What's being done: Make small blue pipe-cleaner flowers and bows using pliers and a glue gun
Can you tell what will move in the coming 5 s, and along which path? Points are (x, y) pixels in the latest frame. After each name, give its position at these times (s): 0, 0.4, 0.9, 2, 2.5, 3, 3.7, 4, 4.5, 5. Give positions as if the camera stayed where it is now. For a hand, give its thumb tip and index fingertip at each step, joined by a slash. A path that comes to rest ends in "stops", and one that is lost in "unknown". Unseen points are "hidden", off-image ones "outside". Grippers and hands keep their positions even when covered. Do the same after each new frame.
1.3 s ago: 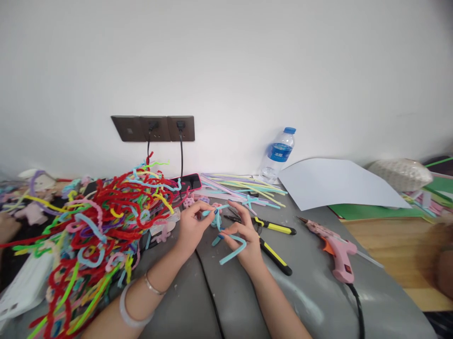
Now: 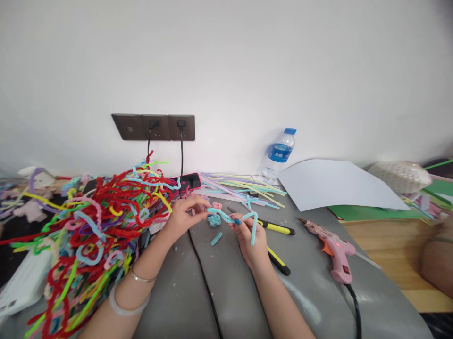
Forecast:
left hand: (210, 212)/(211, 209) (210, 209)/(211, 209) (212, 210)/(213, 211) (220, 222)/(223, 224) (227, 226)/(224, 222) (227, 222)/(225, 217) (228, 230)/(226, 221) (227, 229)/(226, 219) (225, 220)/(219, 213) (223, 218)/(228, 215)

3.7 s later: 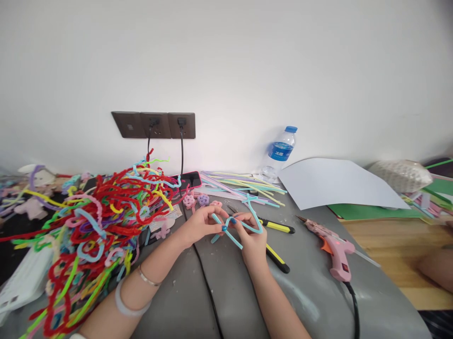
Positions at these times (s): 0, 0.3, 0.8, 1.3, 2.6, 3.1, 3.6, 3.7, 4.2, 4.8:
long light-blue pipe cleaner (bow): (230, 222) (229, 221) (227, 213) (227, 220) (227, 224) (227, 217) stops
left hand: (228, 228)/(226, 219) (227, 227)/(226, 217) (225, 218)/(219, 211) (223, 216)/(228, 213) (219, 222)/(220, 223) (222, 215)/(220, 216) (227, 223)/(224, 221) (226, 222)/(224, 221) (230, 221)/(227, 220) (228, 219)/(226, 218)

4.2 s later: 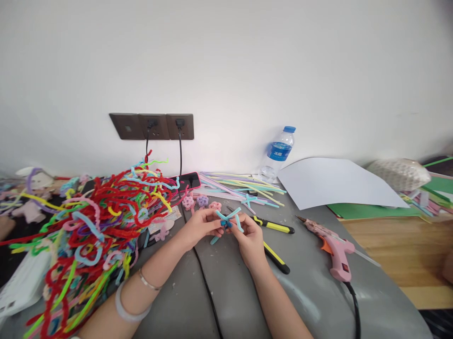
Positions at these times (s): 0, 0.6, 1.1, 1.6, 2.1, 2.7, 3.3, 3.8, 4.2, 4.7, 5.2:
left hand: (229, 222)/(226, 222) (227, 220)/(225, 219) (223, 213)/(223, 215) (225, 218)/(222, 222) (228, 220)/(227, 225) (222, 219)/(221, 219) (224, 229)/(225, 229) (222, 217)/(215, 212) (224, 223)/(221, 221) (226, 224)/(224, 216) (229, 232)/(228, 224)
right hand: (229, 222)/(231, 227) (229, 222)/(229, 224) (226, 225)/(226, 222) (230, 224)/(230, 224) (234, 220)/(234, 224) (229, 221)/(230, 224) (226, 222)/(224, 222) (225, 222)/(224, 226) (226, 225)/(225, 227) (228, 222)/(229, 225) (232, 219)/(233, 222)

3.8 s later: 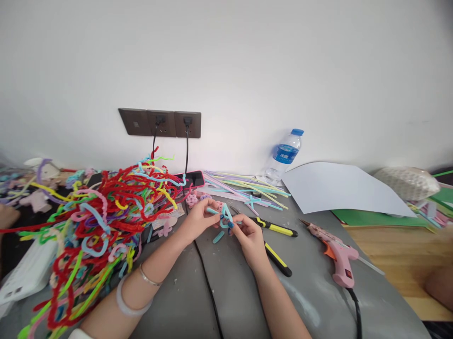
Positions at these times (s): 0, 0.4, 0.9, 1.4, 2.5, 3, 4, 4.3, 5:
long light-blue pipe cleaner (bow): (225, 215) (227, 220) (229, 223) (234, 221) (234, 222) (234, 222) (232, 222) stops
left hand: (226, 217)/(219, 211) (228, 222)/(225, 220) (231, 223)/(228, 215) (232, 231)/(232, 224) (232, 223)/(232, 224) (231, 224)/(231, 224) (229, 222)/(230, 222) (233, 227)/(232, 219) (234, 222)/(226, 227)
right hand: (230, 222)/(228, 225) (230, 224)/(229, 226) (232, 221)/(233, 224) (236, 218)/(237, 221) (238, 219)/(237, 223) (238, 220)/(238, 222) (236, 221)/(236, 222) (233, 221)/(234, 224) (234, 223)/(234, 225)

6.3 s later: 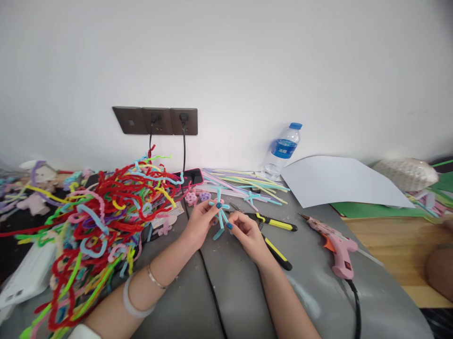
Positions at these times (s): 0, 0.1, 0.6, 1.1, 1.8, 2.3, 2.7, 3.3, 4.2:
long light-blue pipe cleaner (bow): (220, 209) (220, 208) (219, 207) (222, 209) (227, 213) (221, 206) (212, 200) (231, 232) (228, 226)
short light-blue pipe cleaner piece: (218, 234) (218, 234) (218, 234) (218, 234) (218, 234) (218, 234) (220, 234) (237, 210) hidden
left hand: (225, 204)/(224, 206) (224, 203)/(223, 206) (223, 203)/(222, 206) (226, 205)/(222, 209) (230, 210)/(230, 216) (224, 204)/(220, 203) (212, 196)/(208, 195) (233, 231)/(229, 232) (230, 227)/(223, 227)
right hand: (228, 222)/(229, 229) (228, 223)/(227, 227) (228, 224)/(226, 225) (226, 223)/(225, 226) (230, 217)/(231, 222) (237, 214)/(232, 214) (223, 233)/(215, 232) (245, 206)/(238, 207) (242, 218)/(235, 217)

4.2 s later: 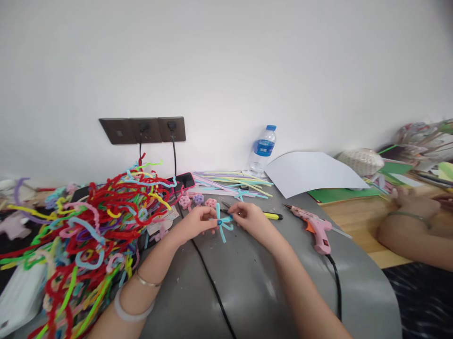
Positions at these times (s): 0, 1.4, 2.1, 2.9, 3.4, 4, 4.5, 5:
right hand: (234, 214)/(228, 214) (229, 222)/(228, 220) (231, 222)/(229, 216) (233, 221)/(231, 227) (233, 223)/(231, 228) (230, 222)/(228, 226) (230, 223)/(230, 229) (230, 224)/(230, 229)

